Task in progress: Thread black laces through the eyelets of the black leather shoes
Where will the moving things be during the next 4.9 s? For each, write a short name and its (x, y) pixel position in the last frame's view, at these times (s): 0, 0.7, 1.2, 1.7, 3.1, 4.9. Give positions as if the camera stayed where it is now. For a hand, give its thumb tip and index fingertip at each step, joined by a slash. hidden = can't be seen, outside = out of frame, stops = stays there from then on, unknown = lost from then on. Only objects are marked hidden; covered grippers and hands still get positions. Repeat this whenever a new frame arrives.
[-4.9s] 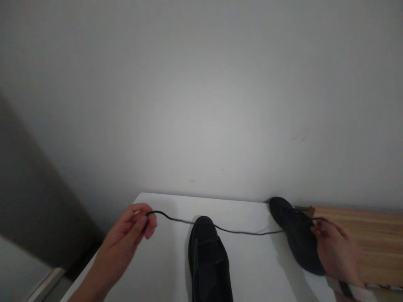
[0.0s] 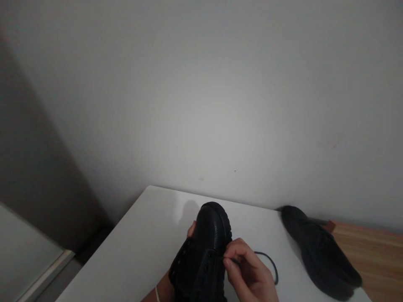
black shoelace: (266, 260) (245, 280) (264, 262) hidden (246, 298) hidden
right hand: (228, 256)/(225, 264) (236, 261)/(232, 255) (238, 264)/(233, 249) (248, 258)/(244, 239) (238, 255)/(233, 249) unknown

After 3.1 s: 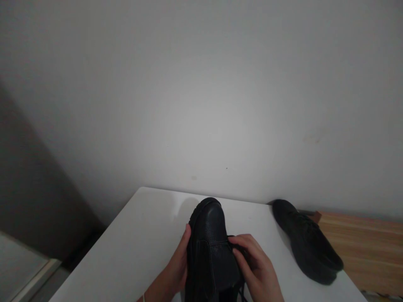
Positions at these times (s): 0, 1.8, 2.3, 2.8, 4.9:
black shoelace: (242, 289) hidden hidden (258, 255) hidden
left hand: (191, 223)/(221, 241) (191, 240)/(221, 241) unknown

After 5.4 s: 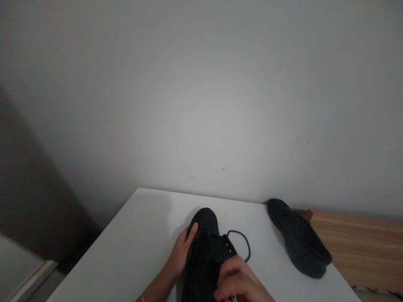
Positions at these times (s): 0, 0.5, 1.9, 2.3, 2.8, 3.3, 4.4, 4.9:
black shoelace: hidden (224, 252) (211, 243) (226, 240) (230, 230) (230, 224) (225, 203) (205, 227)
left hand: (198, 224)/(203, 227) (184, 230)/(189, 223) (83, 178)/(94, 171) (177, 173)/(190, 174) (231, 168)/(218, 163) (232, 165)/(228, 164) (224, 163)/(225, 162) (131, 180)/(126, 184)

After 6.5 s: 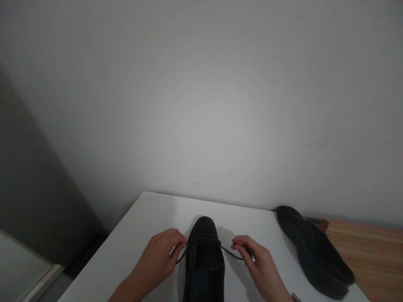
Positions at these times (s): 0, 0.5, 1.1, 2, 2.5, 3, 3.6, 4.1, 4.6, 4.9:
black shoelace: (217, 244) (215, 244) (212, 241) (210, 240) (211, 238) (206, 239) (227, 254) (208, 242) stops
left hand: (182, 242)/(187, 248) (184, 247)/(189, 253) (187, 247)/(192, 255) (188, 247)/(194, 249) (192, 254)/(201, 249) (192, 252)/(200, 256) (168, 246)/(179, 256) (195, 237)/(198, 236) (199, 241)/(200, 243) (197, 242)/(192, 257)
right hand: (236, 244)/(232, 244) (226, 249)/(222, 255) (223, 248)/(219, 254) (222, 249)/(216, 253) (220, 266)/(207, 252) (221, 249)/(212, 251) (305, 257)/(297, 264) (223, 241)/(219, 239) (218, 245)/(220, 247) (221, 245)/(219, 246)

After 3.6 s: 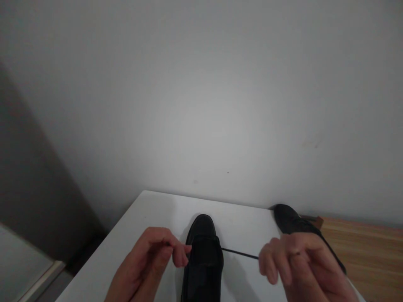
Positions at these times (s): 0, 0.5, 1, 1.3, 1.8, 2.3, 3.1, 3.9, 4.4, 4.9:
black shoelace: (224, 249) (206, 239) (207, 239) (205, 241) (212, 249) (211, 245) (212, 246) (219, 255) (210, 246) (210, 245)
left hand: (167, 242)/(177, 252) (193, 234)/(197, 234) (197, 239)/(198, 240) (195, 239)/(190, 253) (190, 258)/(188, 270) (197, 273)/(196, 285) (196, 274)/(195, 286) (196, 274)/(195, 283) (203, 274)/(197, 292) (206, 284)/outside
right hand: (295, 252)/(288, 257) (221, 238)/(217, 237) (216, 242)/(218, 244) (218, 242)/(216, 243) (224, 264)/(229, 282) (219, 267)/(219, 277) (217, 255)/(214, 263) (221, 262)/(218, 270) unknown

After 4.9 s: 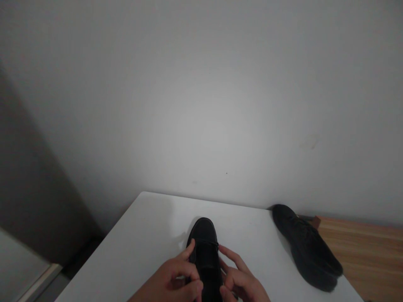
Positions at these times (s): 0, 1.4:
black shoelace: (210, 247) (213, 261)
left hand: (205, 287)/outside (215, 259)/(214, 278)
right hand: (222, 286)/outside (218, 261)/(215, 286)

